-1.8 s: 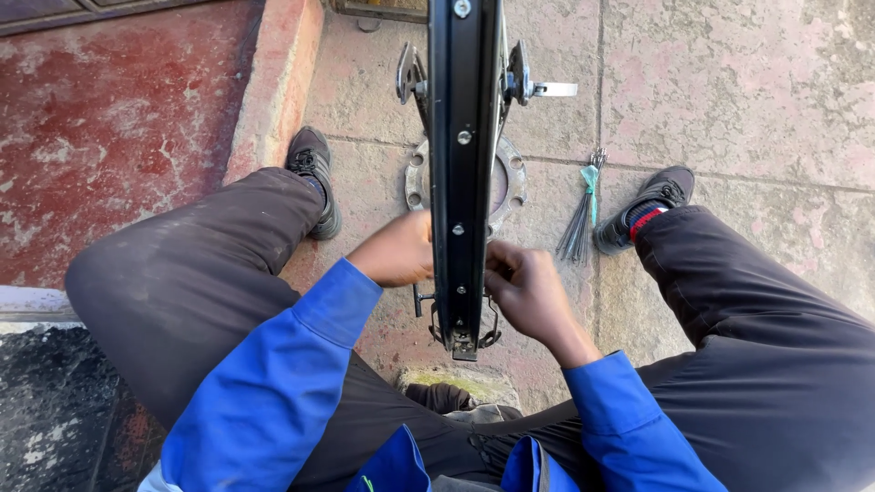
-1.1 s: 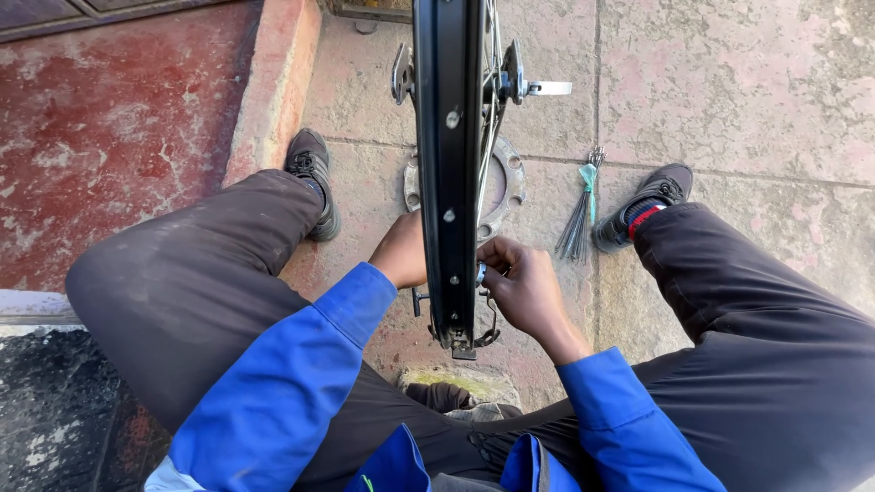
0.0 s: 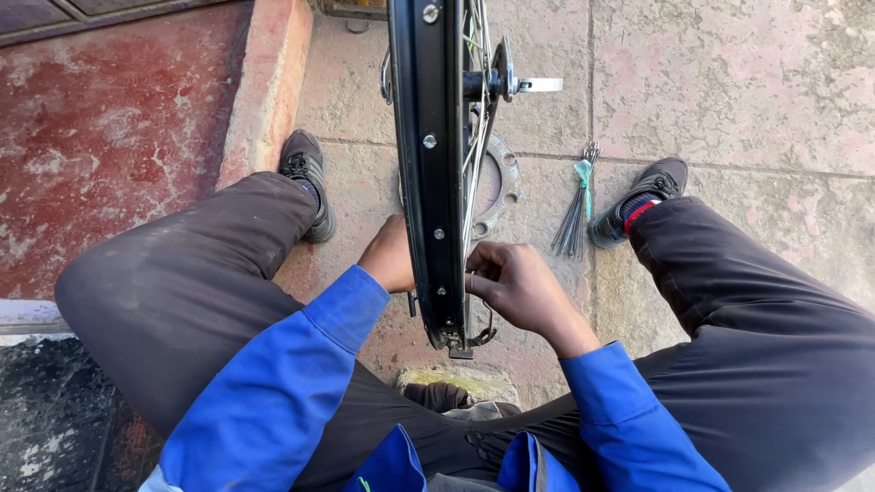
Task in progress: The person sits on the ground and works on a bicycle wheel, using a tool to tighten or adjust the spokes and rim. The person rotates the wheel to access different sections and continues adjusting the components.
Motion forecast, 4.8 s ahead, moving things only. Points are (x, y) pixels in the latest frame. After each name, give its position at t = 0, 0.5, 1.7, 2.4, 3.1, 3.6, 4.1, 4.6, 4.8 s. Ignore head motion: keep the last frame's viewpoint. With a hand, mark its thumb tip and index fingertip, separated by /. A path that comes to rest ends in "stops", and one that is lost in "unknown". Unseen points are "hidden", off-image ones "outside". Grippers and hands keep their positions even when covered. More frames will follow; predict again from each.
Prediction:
black bicycle wheel: (440, 150) (440, 150) (438, 152) (439, 155) (440, 153) (454, 149) (448, 154) (455, 152) (458, 152)
left hand: (453, 241)/(455, 230) (454, 242)/(454, 232) (455, 244)/(453, 237) (457, 245)/(453, 240) (459, 250)/(453, 245) (465, 259)/(459, 256) stops
right hand: (462, 283)/(470, 280) (462, 289)/(461, 287) (466, 288)/(463, 281) (460, 288)/(464, 275) (469, 294)/(465, 283) (462, 298)/(467, 295) (459, 291)/(471, 301) (450, 294)/(466, 300) (460, 294)/(461, 277)

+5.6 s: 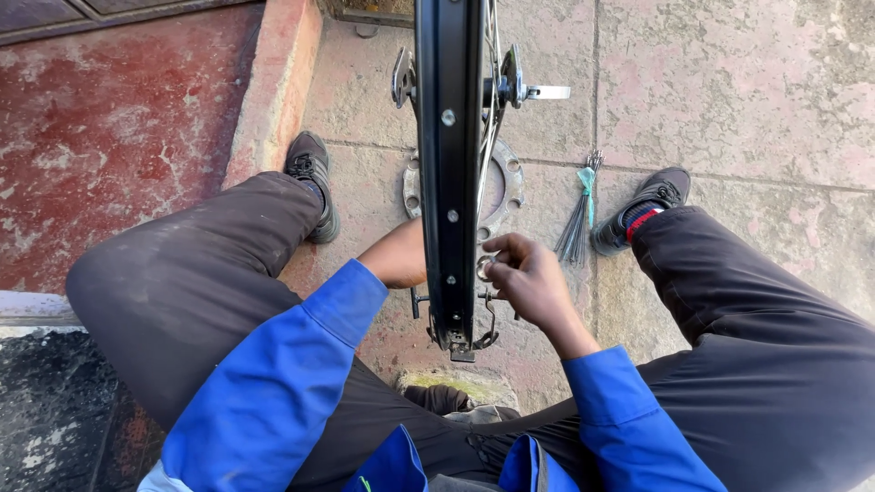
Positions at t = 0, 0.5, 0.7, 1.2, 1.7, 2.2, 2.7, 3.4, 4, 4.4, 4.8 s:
black bicycle wheel: (453, 153) (459, 153) (453, 152) (453, 151) (464, 152) (453, 153) (466, 154) (492, 159) (530, 159) (542, 164) (551, 156)
left hand: (472, 250)/(466, 233) (471, 253)/(464, 241) (473, 255)/(464, 244) (474, 255)/(465, 249) (475, 259)/(464, 257) (476, 261)/(464, 262) (478, 257)/(463, 262) (467, 240)/(451, 252) (484, 233)/(477, 216) (493, 215)/(480, 217) (488, 212)/(490, 222)
right hand: (489, 267)/(485, 249) (470, 278)/(471, 269) (464, 283)/(475, 273) (457, 293)/(466, 262) (469, 281)/(473, 273) (464, 281)/(474, 272) (470, 288)/(481, 274) (477, 274)/(489, 276) (485, 273)/(488, 260) (494, 281)/(484, 256) (508, 273)/(497, 256)

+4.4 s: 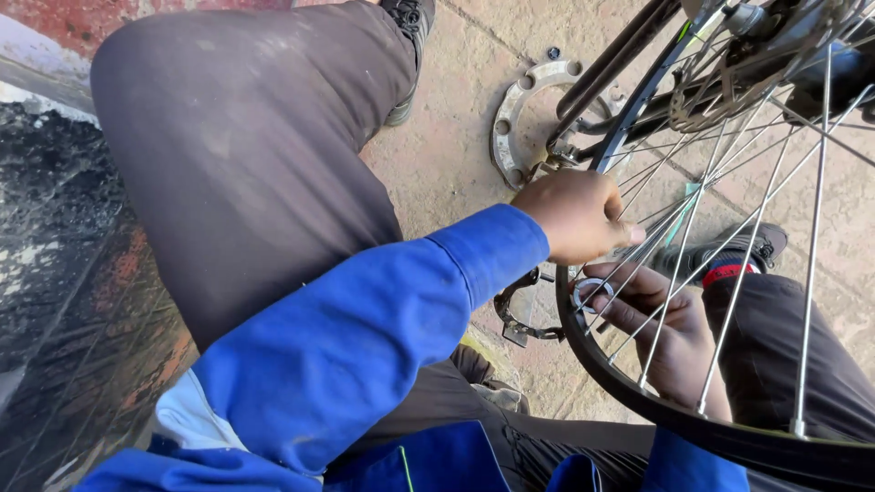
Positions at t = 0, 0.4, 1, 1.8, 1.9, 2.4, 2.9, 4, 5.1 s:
black bicycle wheel: (731, 205) (746, 200) (763, 203) (775, 217) (776, 215) (780, 214) (780, 209) (790, 189) (839, 211)
round metal spoke wrench: (591, 294) (603, 298) (615, 292) (610, 304) (612, 313) (613, 313) (607, 305) (612, 307) (613, 300)
left hand: (635, 235)/(604, 224) (623, 225)/(614, 236) (631, 239)/(629, 246) (627, 260)/(605, 270) (626, 271)/(605, 274) (624, 261)/(619, 270) (630, 252)/(625, 265) (626, 258)/(619, 276) unknown
right hand: (598, 306)/(592, 270) (613, 301)/(606, 277) (620, 284)/(630, 267) (624, 298)/(623, 282) (619, 308)/(619, 285) (621, 303)/(617, 282) (615, 307)/(612, 289) (615, 299)/(610, 277) (619, 310)/(624, 273)

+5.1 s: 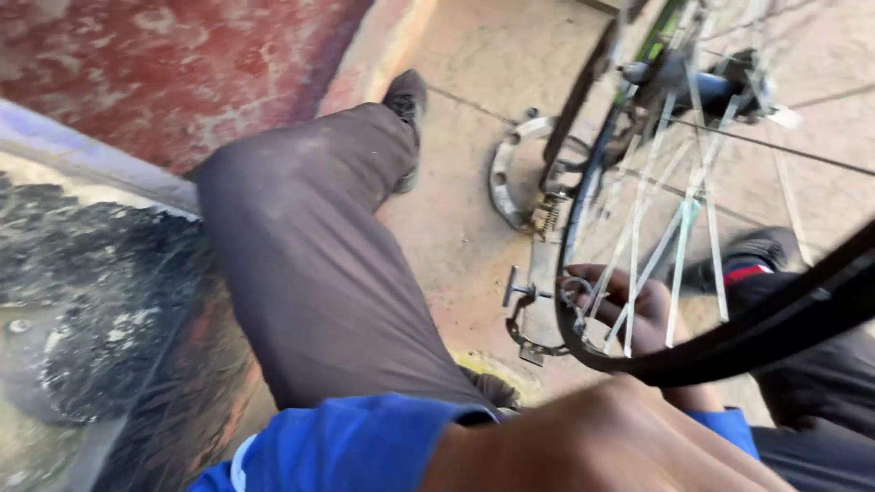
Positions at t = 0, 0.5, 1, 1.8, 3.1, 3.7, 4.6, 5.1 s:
black bicycle wheel: (704, 184) (704, 184) (704, 184) (618, 207) (565, 191) (605, 184) (609, 184) (615, 186)
right hand: (580, 300)/(582, 270) (569, 288)/(562, 258) (571, 293)/(556, 262) (575, 277)/(585, 273) (539, 312)/(546, 304) (545, 306)/(557, 304) (560, 314)/(568, 321) (547, 314)/(562, 325)

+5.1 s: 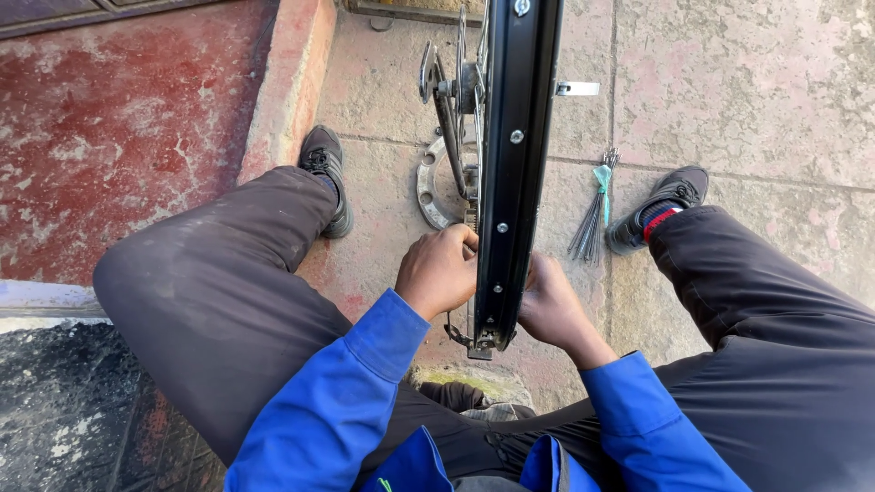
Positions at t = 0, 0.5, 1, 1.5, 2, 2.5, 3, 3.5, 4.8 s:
black bicycle wheel: (511, 157) (497, 158) (478, 162) (471, 158) (464, 158) (469, 157) (479, 157) (480, 156) (497, 156)
round metal spoke wrench: hidden hidden (514, 256) (493, 278) hidden hidden hidden hidden hidden
right hand: (484, 293)/(501, 300) (485, 287)/(508, 299) (517, 258)/(506, 248) (492, 279)/(489, 271) (490, 281)/(487, 277) (486, 284)/(491, 287) (500, 292)/(504, 303) (495, 276)/(505, 291) (481, 298)/(498, 306)

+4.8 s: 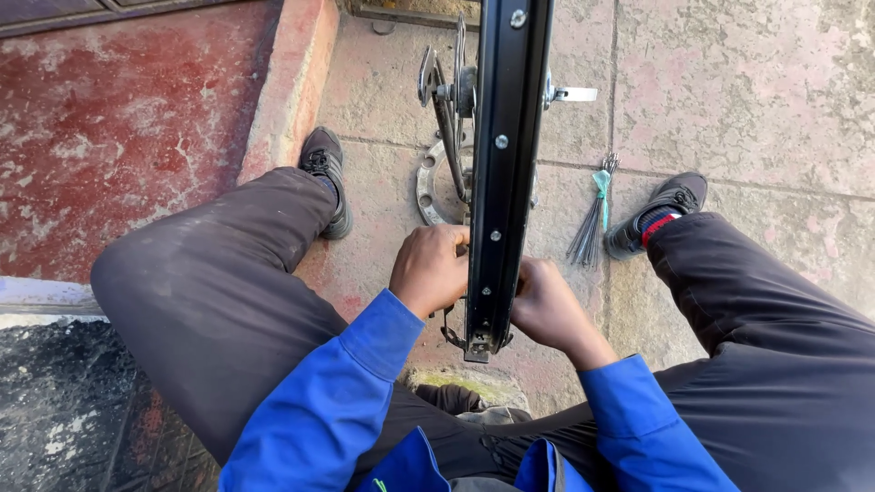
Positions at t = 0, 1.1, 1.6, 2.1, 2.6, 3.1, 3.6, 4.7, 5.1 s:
black bicycle wheel: (499, 160) (475, 163) (474, 163) (478, 163) (480, 163) (482, 164) (471, 162) stops
left hand: (479, 245)/(470, 269) (500, 255)/(493, 246) (490, 259)/(486, 249) (482, 264)/(475, 261) (481, 257)/(467, 264) (484, 255)/(472, 266) (492, 253)/(476, 261) (490, 252)/(475, 260) (483, 249)/(473, 264)
right hand: (483, 300)/(499, 308) (517, 257)/(514, 242) (491, 280)/(486, 268) (485, 283)/(482, 270) (469, 286)/(483, 281) (484, 282)/(489, 286) (492, 287)/(484, 264) (501, 283)/(502, 295) (476, 292)/(493, 295)

